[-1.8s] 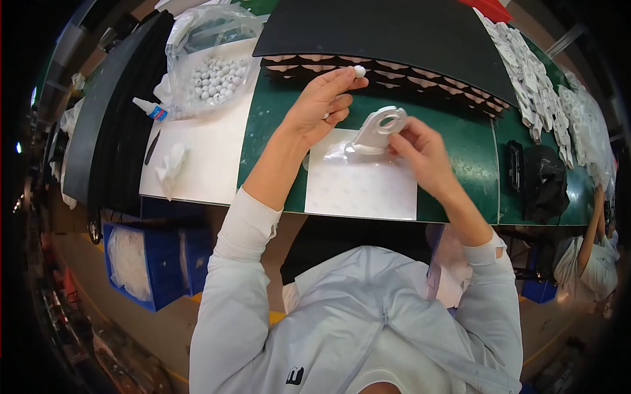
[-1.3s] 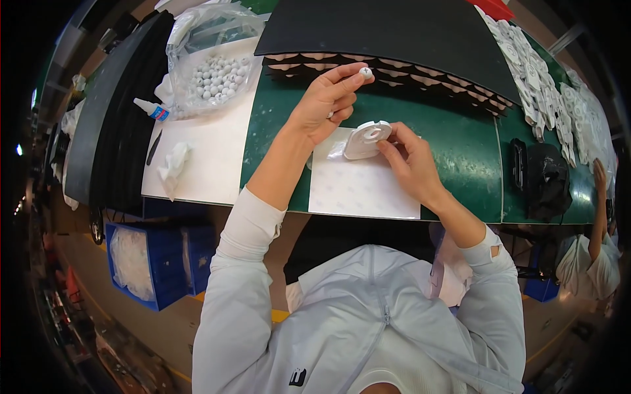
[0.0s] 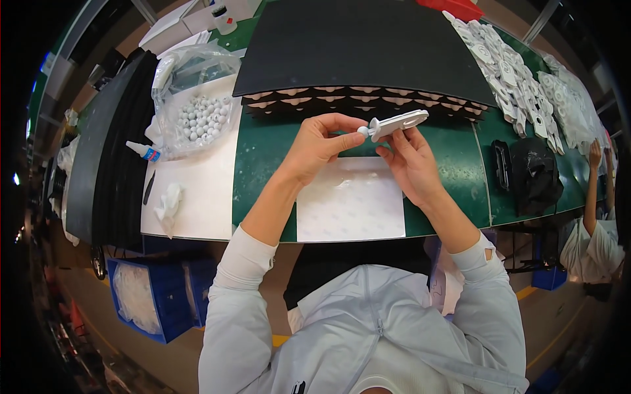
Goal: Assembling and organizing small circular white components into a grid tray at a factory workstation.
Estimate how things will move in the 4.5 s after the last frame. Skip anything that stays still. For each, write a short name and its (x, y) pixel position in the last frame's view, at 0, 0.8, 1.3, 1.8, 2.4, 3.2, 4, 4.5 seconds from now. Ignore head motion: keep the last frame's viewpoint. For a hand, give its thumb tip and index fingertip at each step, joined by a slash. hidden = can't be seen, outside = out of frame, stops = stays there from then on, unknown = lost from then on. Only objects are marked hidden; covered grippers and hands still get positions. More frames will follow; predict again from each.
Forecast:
white plastic housing with round hole: (398, 123) (308, 36) (265, 38) stops
small white ball: (363, 131) (317, 66) hidden hidden hidden hidden hidden hidden
small white ball: hidden hidden hidden hidden hidden (300, 125) (317, 117) (322, 101)
left hand: (362, 138)/(363, 125) (337, 105)/(350, 113) (328, 103)/(336, 111) (217, 88)/(227, 88) (228, 88)/(244, 101) (303, 112)/(315, 99) (317, 111)/(320, 102) (313, 92)/(328, 102)
right hand: (400, 130)/(390, 121) (326, 37)/(326, 22) (276, 29)/(281, 29) (449, 43)/(453, 30) (480, 75)/(481, 78) (522, 119)/(529, 122) (368, 164)/(363, 159) (362, 168)/(360, 162)

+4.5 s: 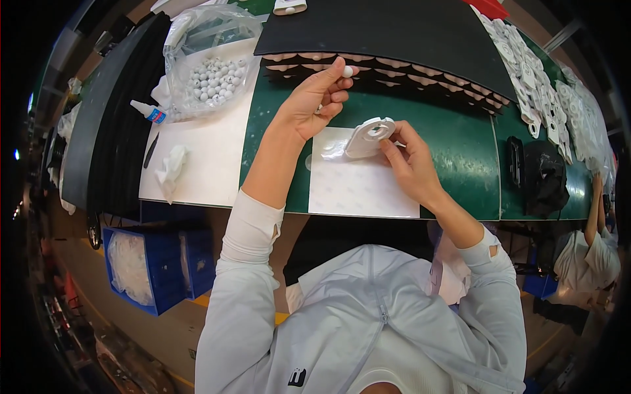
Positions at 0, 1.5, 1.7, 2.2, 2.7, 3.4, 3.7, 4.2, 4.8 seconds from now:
white plastic housing with round hole: (369, 138) (422, 105) (415, 104) (343, 5) (313, 3) (323, 1) stops
white plastic housing with round hole: hidden hidden hidden hidden hidden hidden hidden (540, 96) (365, 138)
small white ball: (347, 71) (389, 111) (389, 117) (349, 26) hidden hidden hidden hidden hidden
small white ball: hidden hidden hidden hidden hidden (339, 94) (348, 89) (355, 75) (354, 62)
left hand: (339, 60)/(352, 73) (389, 124)/(388, 106) (394, 132)/(390, 100) (360, 67)/(364, 76) (352, 65)/(362, 86) (331, 78)/(339, 78) (346, 82)/(352, 82) (350, 71)/(359, 71) (349, 66)/(354, 62)
right hand: (381, 143)/(379, 137) (423, 112)/(416, 100) (418, 114)/(410, 102) (359, 3)/outside (303, 1)/outside (459, 10)/(461, 3) (520, 108)/(532, 104) (548, 108)/(547, 105) (380, 143)/(376, 138)

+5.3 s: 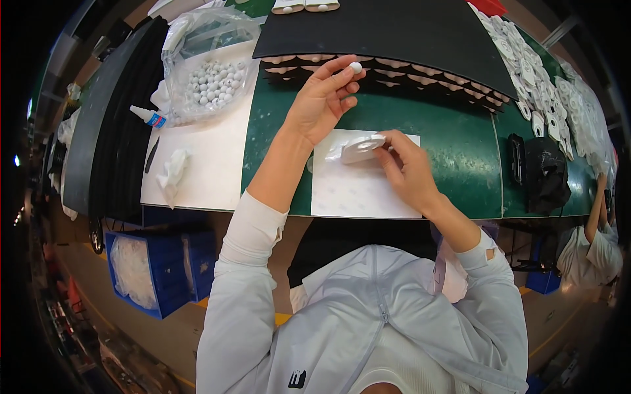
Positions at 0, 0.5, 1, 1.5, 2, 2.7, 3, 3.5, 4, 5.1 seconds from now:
white plastic housing with round hole: (363, 148) (430, 106) (424, 103) (396, 66) (357, 0) stops
white plastic housing with round hole: hidden hidden hidden hidden hidden hidden hidden (534, 109) (486, 131) (366, 142)
small white ball: (355, 68) (385, 99) (391, 110) hidden hidden hidden hidden hidden hidden hidden
left hand: (347, 70)/(353, 58) (384, 110)/(381, 91) (388, 126)/(384, 105) (387, 116)/(375, 97) (373, 88)/(359, 68) (211, 57)/(206, 50) (234, 74)/(223, 62) (236, 77)/(225, 68) (230, 63)/(219, 69) (343, 72)/(360, 74)
right hand: (380, 150)/(377, 143) (427, 114)/(418, 104) (423, 113)/(415, 105) (405, 80)/(396, 70) outside (542, 97)/(548, 93) (531, 95)/(533, 93) (532, 103)/(534, 95) (494, 136)/(493, 136) (380, 147)/(378, 140)

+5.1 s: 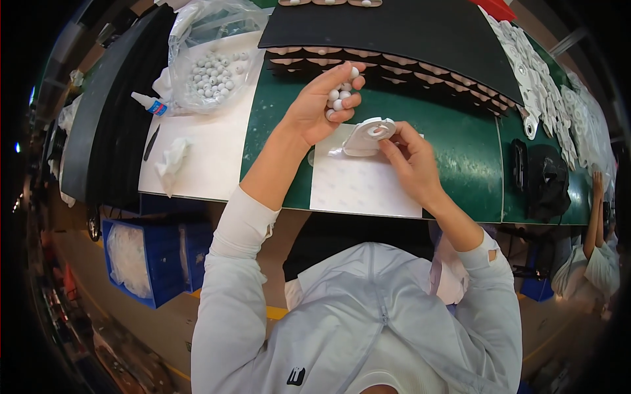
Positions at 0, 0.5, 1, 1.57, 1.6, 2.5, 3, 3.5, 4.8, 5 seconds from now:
white plastic housing with round hole: (368, 137) (363, 143) (426, 106) (428, 107) (428, 107) outside (393, 2) stops
white plastic housing with round hole: hidden hidden hidden hidden hidden hidden hidden hidden (413, 121) (371, 133)
handful of small white balls: (339, 98) (334, 97) (340, 111) (354, 112) (354, 112) (337, 99) (339, 104) (336, 97) (334, 97) (330, 96)
left hand: (347, 66)/(365, 69) (348, 68)/(360, 57) (369, 88)/(376, 80) (384, 108)/(384, 109) (384, 108)/(383, 110) (342, 64)/(350, 81) (347, 89)/(353, 79) (334, 66)/(345, 88) (351, 69)/(359, 70) (353, 73)/(358, 67)
right hand: (382, 143)/(380, 136) (380, 146)/(378, 138) (425, 115)/(417, 103) (428, 114)/(422, 99) (428, 113)/(422, 99) outside outside (525, 117)/(539, 113) (429, 131)/(426, 126) (388, 139)/(385, 134)

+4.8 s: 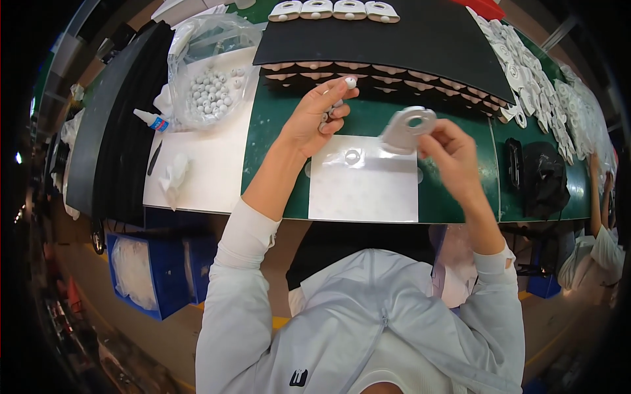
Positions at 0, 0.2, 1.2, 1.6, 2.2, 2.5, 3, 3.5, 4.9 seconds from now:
white plastic housing with round hole: (407, 130) (367, 143) (389, 135) (416, 115) (407, 110) (428, 24) (409, 18) (411, 13) (417, 18)
handful of small white balls: (330, 110) (326, 109) (334, 104) (352, 116) (350, 118) hidden hidden hidden hidden
left hand: (345, 83)/(352, 83) (347, 87)/(352, 79) (357, 99)/(360, 87) (379, 124)/(375, 116) (385, 141)/(355, 128) (288, 7)/(288, 12) (286, 19)/(270, 26) (291, 20)/(269, 27) (345, 51)/(345, 70)
right hand: (423, 138)/(420, 134) (384, 149)/(380, 144) (395, 139)/(391, 127) (418, 122)/(410, 110) (416, 117)/(407, 106) (445, 26)/(443, 18) (412, 12)/(412, 5) (392, 21)/(390, 16) (509, 66)/(510, 59)

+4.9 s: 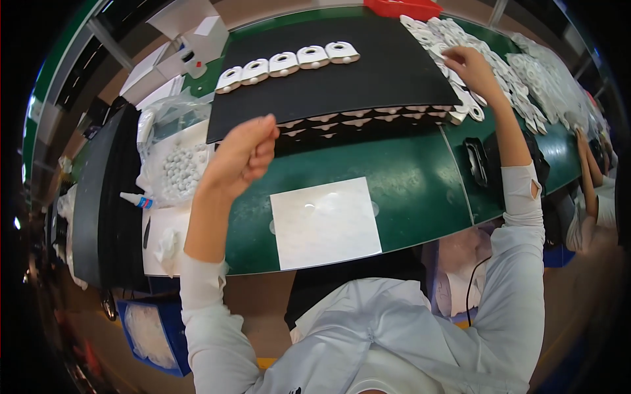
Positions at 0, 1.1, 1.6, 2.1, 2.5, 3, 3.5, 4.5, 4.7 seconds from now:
white plastic housing with round hole: hidden (426, 171) (380, 175) (312, 197) (313, 200) (358, 156) (361, 153) (377, 45) (370, 48)
left hand: (269, 118)/(275, 134) (293, 143)/(302, 132) (288, 140)/(297, 138) (287, 141)/(293, 130) (286, 138)/(294, 129) (306, 152)/(310, 141) (325, 169)/(321, 168) (286, 143)/(291, 148) (293, 158)/(295, 146)
right hand: (443, 64)/(443, 56) (435, 181)/(435, 165) (399, 176)/(395, 168) (326, 200)/(325, 195) (327, 202)/(325, 194) (355, 164)/(348, 155) (361, 160)/(352, 151) (383, 38)/(382, 39) (378, 41)/(378, 43)

